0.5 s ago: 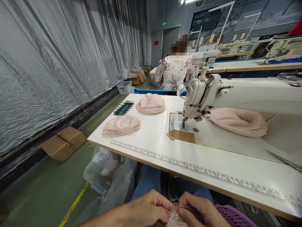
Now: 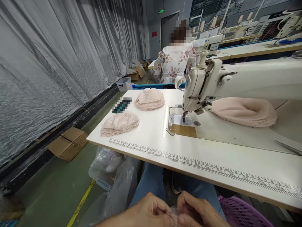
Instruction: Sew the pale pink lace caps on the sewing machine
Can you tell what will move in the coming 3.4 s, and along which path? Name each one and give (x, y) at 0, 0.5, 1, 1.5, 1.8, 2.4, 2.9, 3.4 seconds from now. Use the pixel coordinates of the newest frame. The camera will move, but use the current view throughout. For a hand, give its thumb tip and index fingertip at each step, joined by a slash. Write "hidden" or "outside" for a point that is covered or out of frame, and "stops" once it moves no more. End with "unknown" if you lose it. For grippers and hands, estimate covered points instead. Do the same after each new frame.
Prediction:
pale pink lace cap with sheer lining: (174, 217) (177, 226) outside outside outside outside outside outside
left hand: (179, 224)/outside outside (163, 225)/outside outside outside outside outside outside

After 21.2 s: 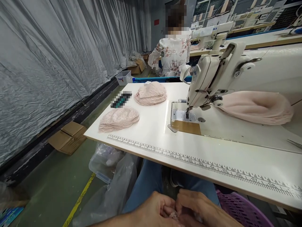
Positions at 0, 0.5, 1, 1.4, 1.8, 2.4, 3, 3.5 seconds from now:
pale pink lace cap with sheer lining: (174, 216) (177, 216) (177, 222) (172, 223) outside outside outside outside
left hand: outside/(181, 224) outside/(174, 223) outside/(178, 226) outside/(166, 225) outside outside outside outside

